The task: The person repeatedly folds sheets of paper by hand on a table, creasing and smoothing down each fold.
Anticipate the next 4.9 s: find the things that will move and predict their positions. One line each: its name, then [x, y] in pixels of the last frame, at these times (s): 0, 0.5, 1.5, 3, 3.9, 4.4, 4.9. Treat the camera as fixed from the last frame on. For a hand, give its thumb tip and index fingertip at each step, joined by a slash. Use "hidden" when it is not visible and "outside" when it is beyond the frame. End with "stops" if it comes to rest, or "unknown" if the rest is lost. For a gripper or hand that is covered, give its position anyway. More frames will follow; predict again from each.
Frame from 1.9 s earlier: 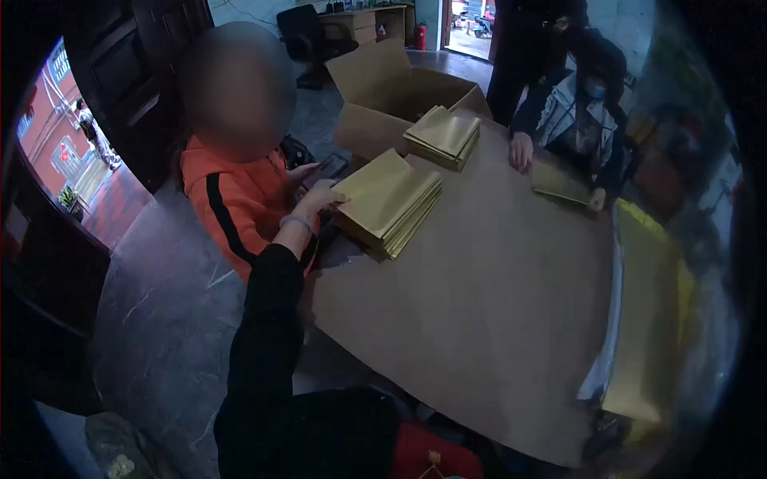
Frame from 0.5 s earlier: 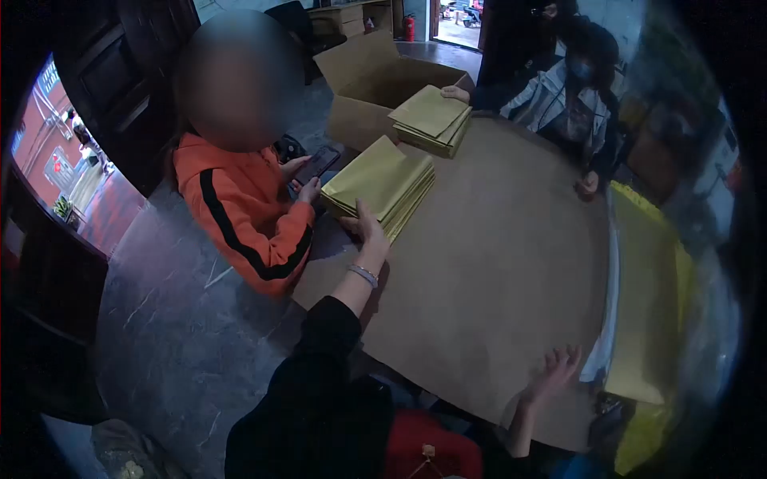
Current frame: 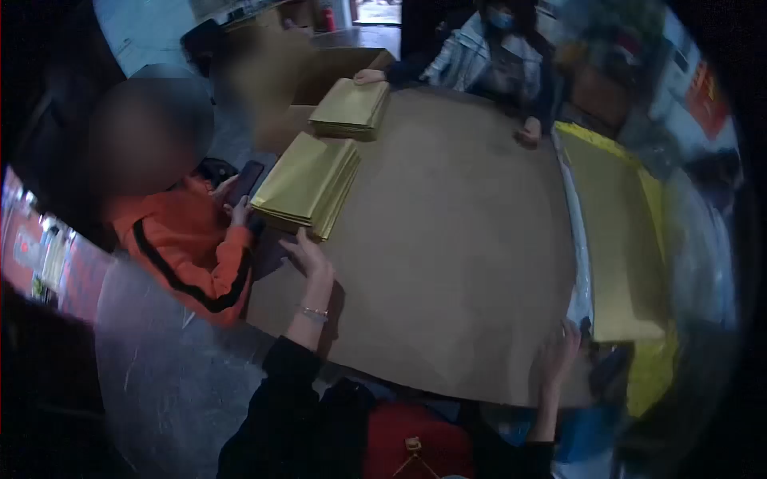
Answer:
gold paper sheet: [617, 234] [617, 234] [623, 244] [622, 250] [624, 247] stops
left hand: [299, 224]/[284, 234] [566, 314]/[574, 297] [602, 315]/[599, 311] [602, 316]/[598, 312] [604, 312]/[600, 310] [600, 315]/[601, 310] [600, 313]/[614, 310]
right hand: [553, 336]/[564, 322] [596, 351]/[609, 321] [606, 337]/[613, 327] [597, 342]/[601, 335] [610, 327]/[613, 324] [612, 321]/[620, 316] [622, 330]/[625, 323]

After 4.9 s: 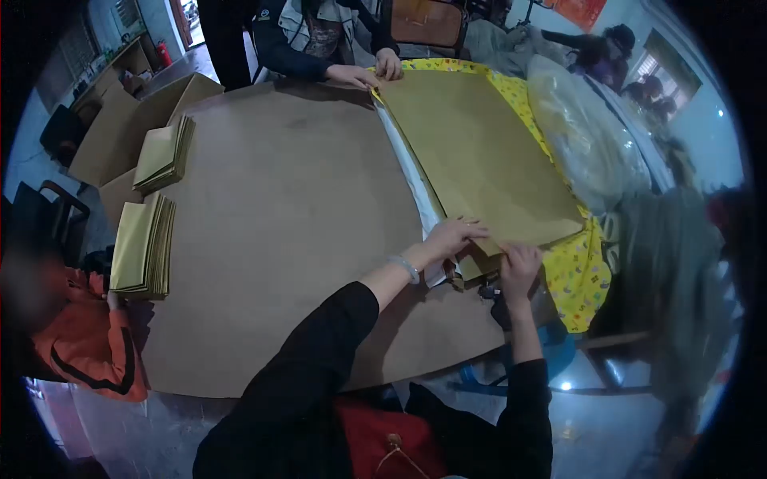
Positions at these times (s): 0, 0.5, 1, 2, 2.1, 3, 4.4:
gold paper sheet: [477, 156] [475, 184] [334, 301] [204, 280] [213, 257] [263, 190] [261, 203]
left hand: [469, 245]/[487, 235] [445, 281]/[465, 280] [241, 401]/[260, 402] unknown
right hand: [504, 254]/[503, 247] [513, 291]/[527, 277] [476, 378]/[472, 371] outside outside [353, 72]/[348, 65] [342, 225]/[320, 207]

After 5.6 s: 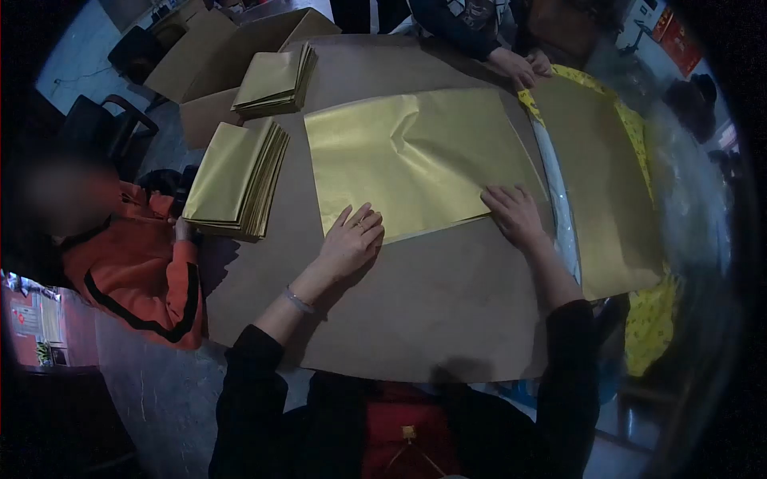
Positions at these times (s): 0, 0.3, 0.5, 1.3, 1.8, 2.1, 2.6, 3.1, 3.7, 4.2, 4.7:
left hand: [374, 242]/[382, 228] [380, 245]/[382, 232] [381, 244]/[383, 233] [384, 244]/[385, 236] [383, 244]/[383, 238] [384, 244]/[384, 238] [383, 245]/[386, 236] [409, 250]/[409, 235] [430, 242]/[431, 230] [439, 177]/[434, 152] [431, 117]/[410, 97]
right hand: [495, 213]/[486, 195] [495, 216]/[486, 198] [497, 217]/[489, 200] [499, 218]/[488, 201] [493, 222]/[477, 204] [478, 226]/[465, 213] [463, 231]/[458, 220] [459, 231]/[454, 217] [460, 232]/[455, 217] [447, 241]/[445, 223] unknown

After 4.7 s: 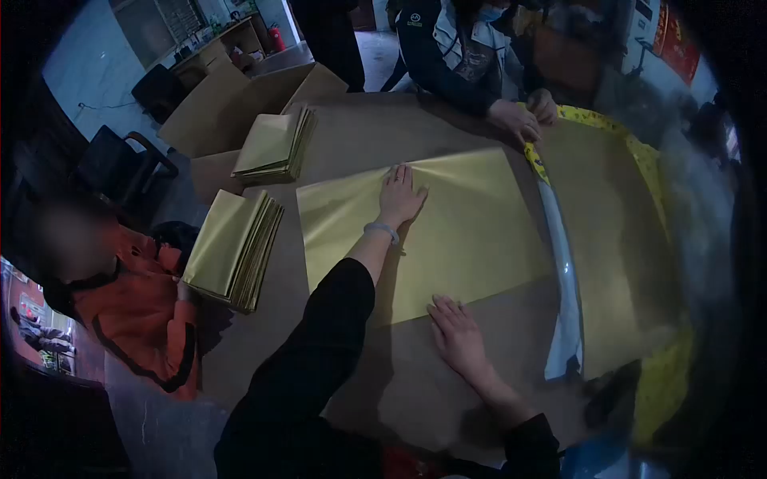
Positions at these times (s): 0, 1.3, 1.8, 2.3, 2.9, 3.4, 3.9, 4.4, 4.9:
gold paper sheet: [419, 237] [420, 240] [406, 245] [426, 243] [362, 333] [372, 392] [374, 383] [381, 314] [376, 313]
left hand: [426, 186]/[405, 164] [320, 197]/[305, 182] [321, 196]/[306, 183] [328, 193]/[322, 185] [226, 306]/[241, 305] [275, 443]/[269, 426] [311, 388]/[320, 361] [291, 352]/[292, 346] [295, 364]/[289, 368]

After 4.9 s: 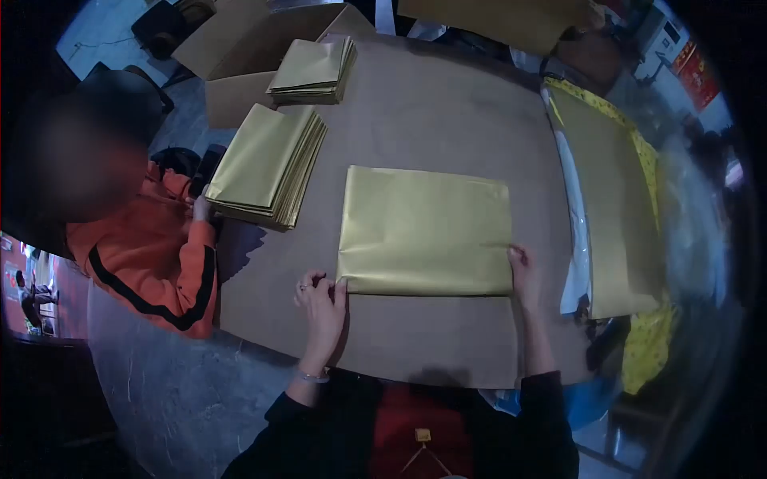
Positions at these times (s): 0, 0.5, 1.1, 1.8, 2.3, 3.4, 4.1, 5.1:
gold paper sheet: [427, 234] [431, 231] [430, 262] [429, 278] [430, 277] [424, 276] [426, 276] [435, 280]
left hand: [342, 284]/[332, 289] [338, 275]/[327, 282] [340, 313]/[331, 317] [340, 332]/[330, 335] [338, 332]/[327, 336] [344, 332]/[328, 337] [365, 281]/[346, 244] [375, 255]/[359, 222]
right hand: [512, 252]/[516, 242] [509, 243]/[510, 240] [519, 301]/[517, 293] [514, 320]/[512, 311] stops

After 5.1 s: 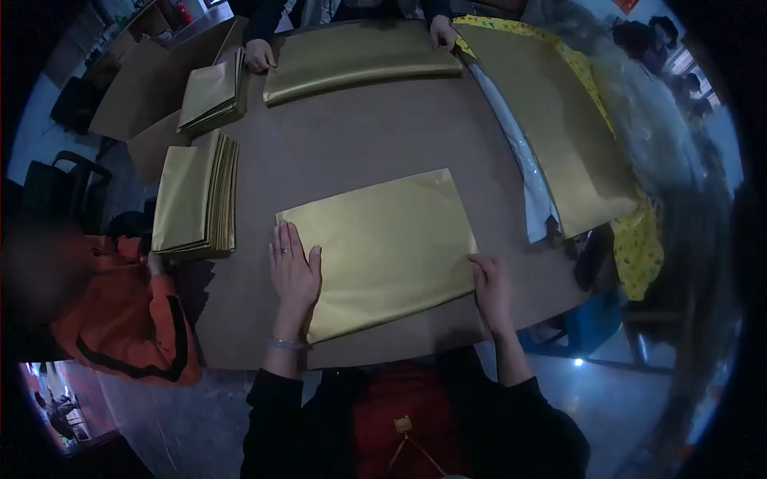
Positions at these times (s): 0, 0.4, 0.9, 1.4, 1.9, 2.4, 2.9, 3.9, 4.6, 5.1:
left hand: [315, 249]/[289, 222] [315, 248]/[288, 223] [316, 248]/[289, 224] [314, 249]/[289, 224] [331, 285]/[311, 249] [320, 340]/[310, 273] [310, 310]/[306, 260] [315, 332]/[309, 270] unknown
right hand: [477, 267]/[473, 257] [477, 268]/[473, 257] [438, 249]/[443, 225] [375, 219]/[384, 192] [437, 203]/[447, 181] [438, 202]/[449, 179] [277, 320]/[284, 276] [297, 312]/[304, 267] [511, 241]/[511, 221] [307, 272]/[290, 253]

